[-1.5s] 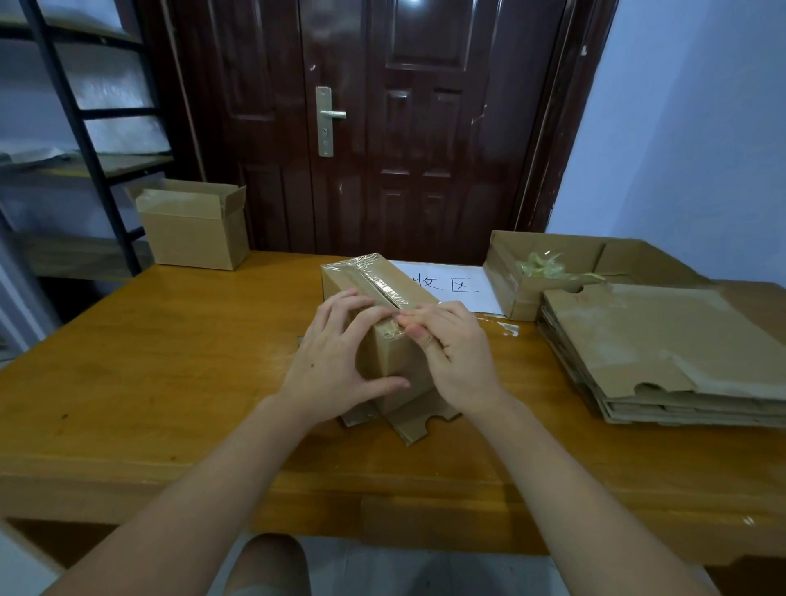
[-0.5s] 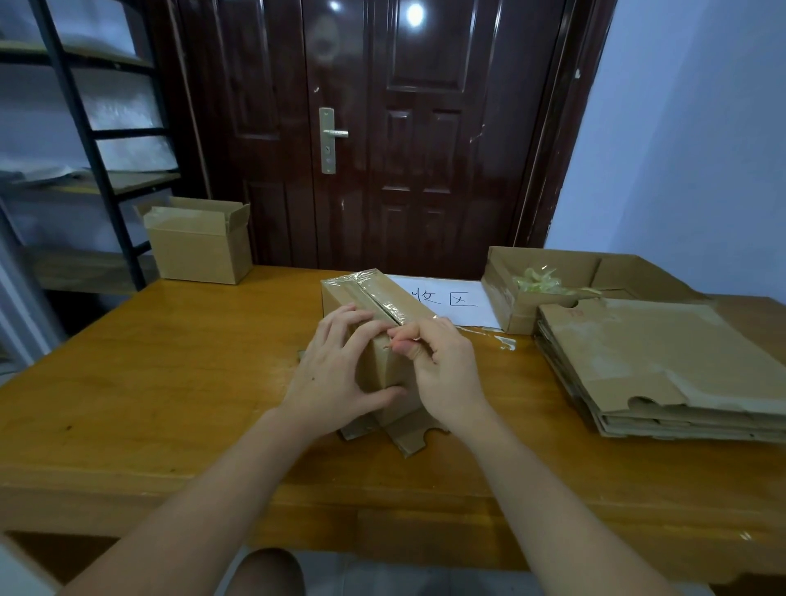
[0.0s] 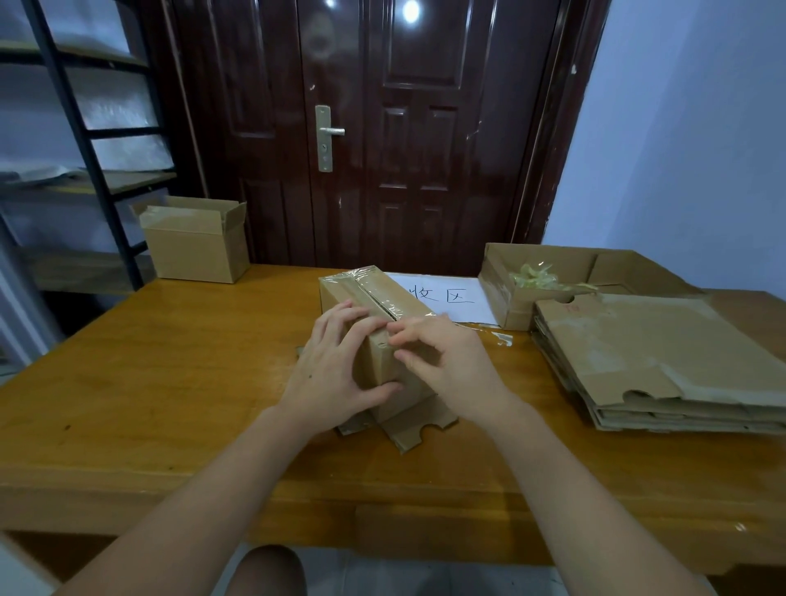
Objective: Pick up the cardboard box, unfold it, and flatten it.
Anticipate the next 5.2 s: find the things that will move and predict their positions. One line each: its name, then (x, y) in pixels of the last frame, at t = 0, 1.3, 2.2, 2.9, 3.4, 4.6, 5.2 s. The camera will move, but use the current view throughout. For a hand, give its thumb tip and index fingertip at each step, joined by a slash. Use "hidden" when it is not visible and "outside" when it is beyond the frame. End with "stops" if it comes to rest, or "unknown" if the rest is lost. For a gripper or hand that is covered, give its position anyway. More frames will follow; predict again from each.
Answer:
right hand: (398, 353)/(391, 342) (414, 334)/(404, 325) (385, 343)/(399, 342) (409, 333)/(410, 324) (407, 343)/(408, 333) (403, 360)/(400, 332) (423, 334)/(410, 324)

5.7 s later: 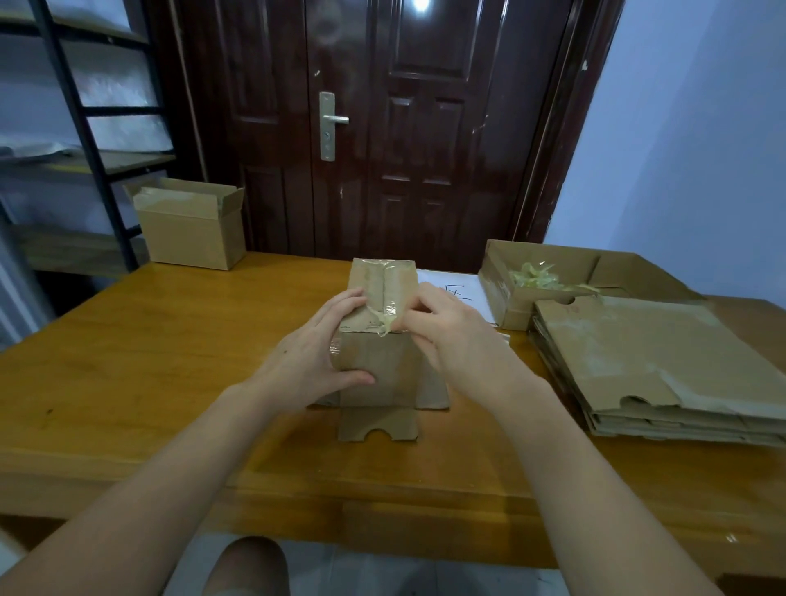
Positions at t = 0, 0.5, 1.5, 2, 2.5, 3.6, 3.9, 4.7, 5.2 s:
small brown cardboard box: (383, 343) (377, 343) (390, 325) (390, 328) (390, 338) (396, 343) stops
strip of clear packing tape: (384, 295) (383, 293) (389, 283) (387, 282) (392, 282) (384, 287) (387, 283) (407, 285) (400, 277)
left hand: (378, 383)/(368, 295) (373, 381)/(366, 294) (417, 354)/(351, 293) (413, 356)/(351, 291) (380, 365)/(344, 284) (381, 365)/(347, 283) (371, 366)/(346, 286) (369, 370)/(350, 286) (366, 370)/(347, 286)
right hand: (411, 328)/(401, 325) (386, 354)/(382, 328) (376, 341)/(376, 314) (386, 304)/(382, 307) (361, 315)/(349, 295) (363, 332)/(372, 320) (365, 329)/(376, 326) (389, 269)/(390, 272) (368, 280)/(388, 277)

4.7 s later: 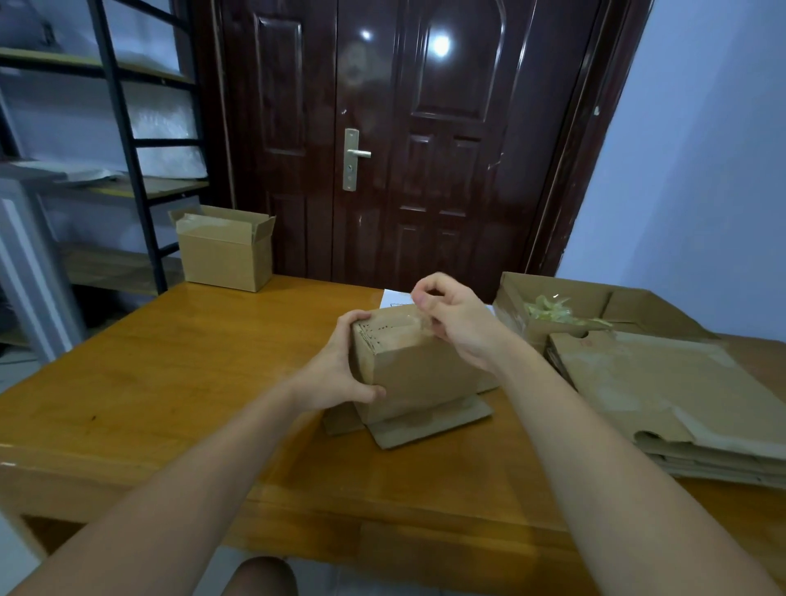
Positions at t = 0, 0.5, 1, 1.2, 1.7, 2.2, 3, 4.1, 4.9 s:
strip of clear packing tape: (429, 315) (421, 306) (417, 314) (422, 310) (431, 316) (430, 310) (422, 317) (452, 312) (467, 311)
left hand: (389, 393)/(373, 313) (386, 393)/(371, 313) (388, 391)/(372, 313) (388, 392)/(372, 312) (390, 392)/(373, 312) (392, 393)/(374, 313) (391, 395)/(373, 313) (417, 356)/(393, 309) (442, 362)/(397, 317)
right hand: (412, 299)/(413, 302) (391, 308)/(410, 306) (406, 315)/(427, 313) (402, 317)/(418, 308) (412, 314)/(415, 324) (443, 312)/(438, 299) (393, 318)/(394, 317) (466, 300)/(459, 298) (480, 308)/(468, 299)

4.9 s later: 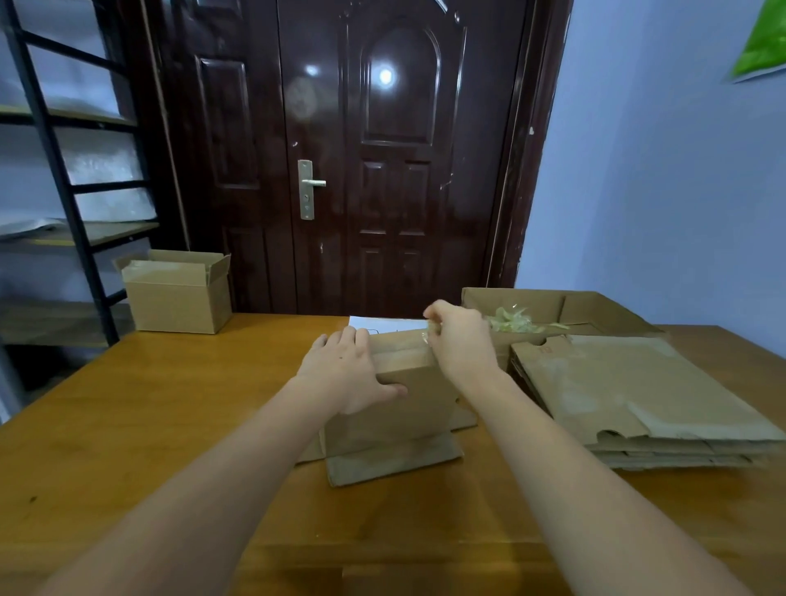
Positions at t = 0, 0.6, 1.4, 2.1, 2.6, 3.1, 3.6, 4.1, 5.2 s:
small brown cardboard box: (387, 397) (395, 395) (398, 398) (397, 398) (393, 397) (395, 397) (390, 400) (381, 400) (371, 400)
strip of clear packing tape: (429, 333) (428, 336) (443, 338) (439, 338) (441, 340) (434, 337) (435, 339) (439, 343) (450, 339)
left hand: (410, 386)/(362, 345) (435, 380)/(391, 344) (452, 379)/(410, 335) (456, 378)/(413, 334) (447, 377)/(408, 335) (447, 381)/(408, 333) (443, 390)/(409, 332) (429, 401)/(413, 334) (417, 409)/(417, 336)
right hand: (441, 328)/(428, 321) (429, 334)/(430, 335) (438, 336)/(440, 353) (449, 344)/(447, 353) (469, 337)/(456, 339) (457, 339)/(452, 346) (459, 343)/(445, 342) (466, 352)/(454, 345) (453, 353)/(460, 335)

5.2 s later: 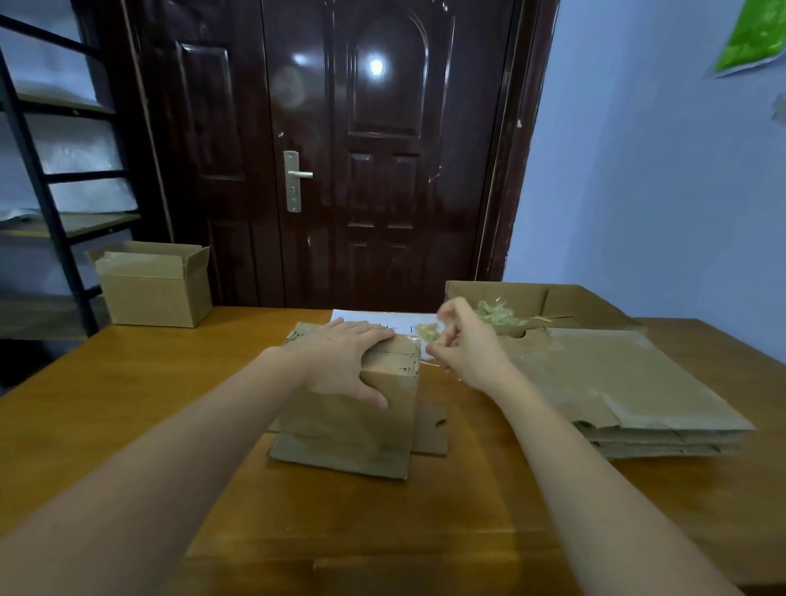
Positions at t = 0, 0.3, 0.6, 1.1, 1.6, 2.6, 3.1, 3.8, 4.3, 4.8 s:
small brown cardboard box: (346, 393) (342, 395) (342, 395) (342, 395) (343, 395) (354, 392) (361, 396) (366, 396) (362, 400) (364, 388)
strip of clear packing tape: (426, 332) (410, 346) (410, 340) (407, 335) (425, 328) hidden hidden hidden hidden hidden
left hand: (391, 402)/(394, 328) (403, 401)/(386, 337) (422, 388)/(386, 349) (417, 390)/(393, 347) (418, 393)/(394, 350) (455, 375)/(401, 331) (413, 380)/(384, 329) (349, 367)/(354, 350) (357, 373)/(343, 323) (362, 372)/(356, 313)
right hand: (429, 346)/(437, 327) (418, 355)/(410, 334) (404, 351)/(413, 338) (413, 334)/(412, 331) (426, 332)/(424, 317) (468, 308)/(477, 322) (439, 311)/(443, 295) (396, 371)/(388, 345) (385, 393)/(370, 352) (386, 395)/(369, 354)

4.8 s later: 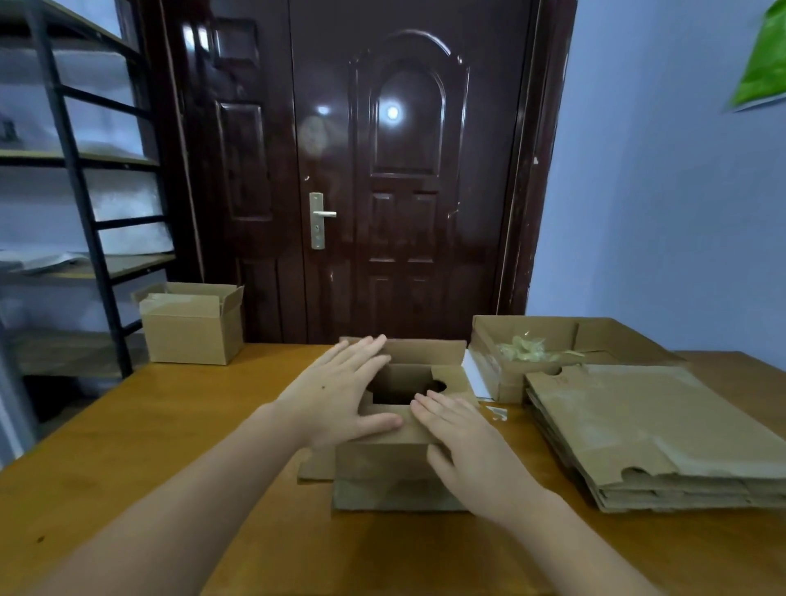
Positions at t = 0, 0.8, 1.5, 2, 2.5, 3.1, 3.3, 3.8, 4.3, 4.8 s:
small brown cardboard box: (403, 430) (402, 431) (402, 427) (404, 428) (399, 427) (397, 442) (405, 446) (431, 452) (429, 405) (417, 449)
left hand: (402, 414)/(391, 352) (400, 418)/(391, 394) (387, 379)/(363, 350) (375, 378)/(354, 352) (379, 380)/(357, 353) (407, 412)/(384, 361) (417, 419)/(398, 362) (468, 376)/(450, 358) (399, 379)/(356, 390) (373, 422)/(345, 415)
right hand: (426, 438)/(407, 394) (402, 445)/(403, 362) (401, 443)/(398, 378) (439, 408)/(445, 352) (436, 413)/(462, 357) (411, 365)/(445, 340) (419, 352)/(448, 343) (446, 341)/(467, 349) (481, 363)/(482, 345) (441, 421)/(468, 380)

